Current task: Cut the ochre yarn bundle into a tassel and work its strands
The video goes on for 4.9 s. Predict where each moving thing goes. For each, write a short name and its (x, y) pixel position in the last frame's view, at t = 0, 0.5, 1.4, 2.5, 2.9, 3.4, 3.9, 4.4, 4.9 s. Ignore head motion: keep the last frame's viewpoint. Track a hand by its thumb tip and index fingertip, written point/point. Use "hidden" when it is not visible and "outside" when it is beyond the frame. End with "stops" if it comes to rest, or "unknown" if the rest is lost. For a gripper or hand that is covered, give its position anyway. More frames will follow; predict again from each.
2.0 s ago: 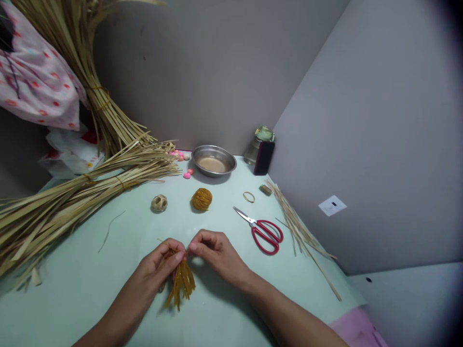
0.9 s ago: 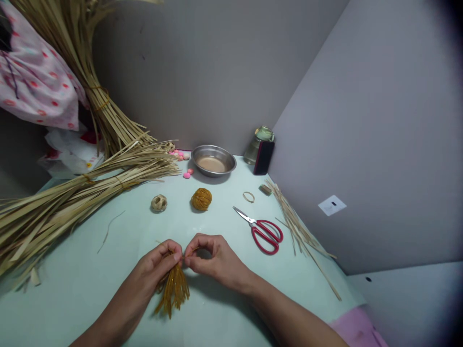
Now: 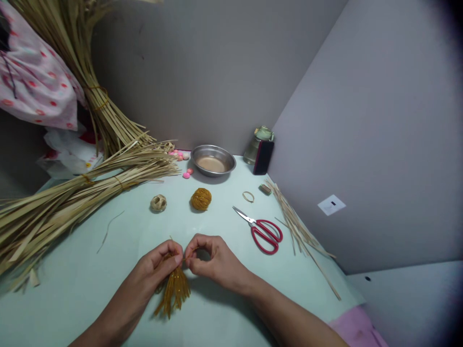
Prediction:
ochre yarn tassel bundle: (174, 284) (176, 285) (174, 284) (179, 279) (179, 275) (181, 267) stops
left hand: (184, 251)/(181, 264) (187, 255)/(182, 265) (183, 252)/(179, 262) (184, 249)/(180, 261) (181, 249)/(177, 260) (185, 251)/(183, 254) (186, 248)/(179, 250) stops
right hand: (187, 267)/(186, 263) (189, 263)/(187, 259) (177, 265)/(187, 263) (181, 264)/(188, 259) (182, 264)/(189, 261) (184, 251)/(190, 250) (183, 254)/(188, 247) (189, 244)/(195, 247) (193, 245)/(195, 243)

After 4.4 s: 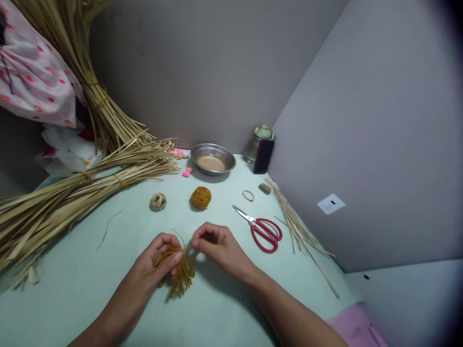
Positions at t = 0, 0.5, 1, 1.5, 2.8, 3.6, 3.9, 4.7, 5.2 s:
left hand: (185, 247)/(179, 250) (185, 247)/(181, 249) (184, 249)/(180, 256) (187, 252)/(181, 261) (187, 253)/(181, 261) (186, 253)/(181, 259) (186, 254)/(181, 260) (185, 250)/(184, 253) (185, 249)/(183, 251)
right hand: (189, 242)/(195, 245) (193, 243)/(194, 241) (197, 244)/(197, 244) (183, 256)/(188, 246) (194, 236)/(194, 227) (193, 243)/(190, 227) (190, 242)/(188, 230) (195, 242)/(190, 229) (186, 250)/(186, 229)

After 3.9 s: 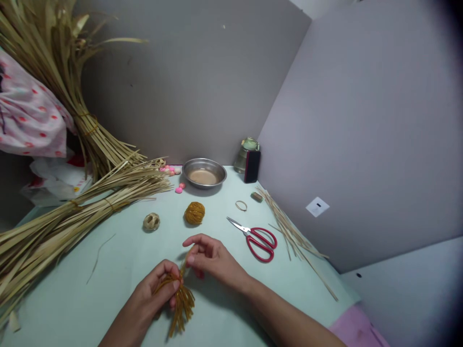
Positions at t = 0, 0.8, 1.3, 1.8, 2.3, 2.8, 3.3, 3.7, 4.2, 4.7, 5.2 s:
ochre yarn tassel bundle: (181, 298) (179, 296) (179, 296) (176, 301) (175, 302) (175, 303) (174, 305) (175, 304) (175, 305) (174, 305) (178, 300)
left hand: (182, 275)/(177, 282) (180, 271)/(179, 274) (180, 270)/(179, 273) (180, 270)/(178, 275) (181, 270)/(179, 276) (181, 271)/(180, 277) (180, 271)/(178, 279) (181, 271)/(179, 279) (181, 272)/(178, 279) (181, 271)/(178, 278) (183, 272)/(180, 282)
right hand: (184, 262)/(183, 249) (189, 261)/(185, 248) (181, 271)/(180, 249) (187, 253)/(184, 258) (181, 268)/(185, 268) (183, 264)/(183, 267) (186, 253)/(185, 263) (184, 261)/(188, 264) (180, 274)/(184, 273) (203, 231)/(202, 233) (186, 265)/(185, 265)

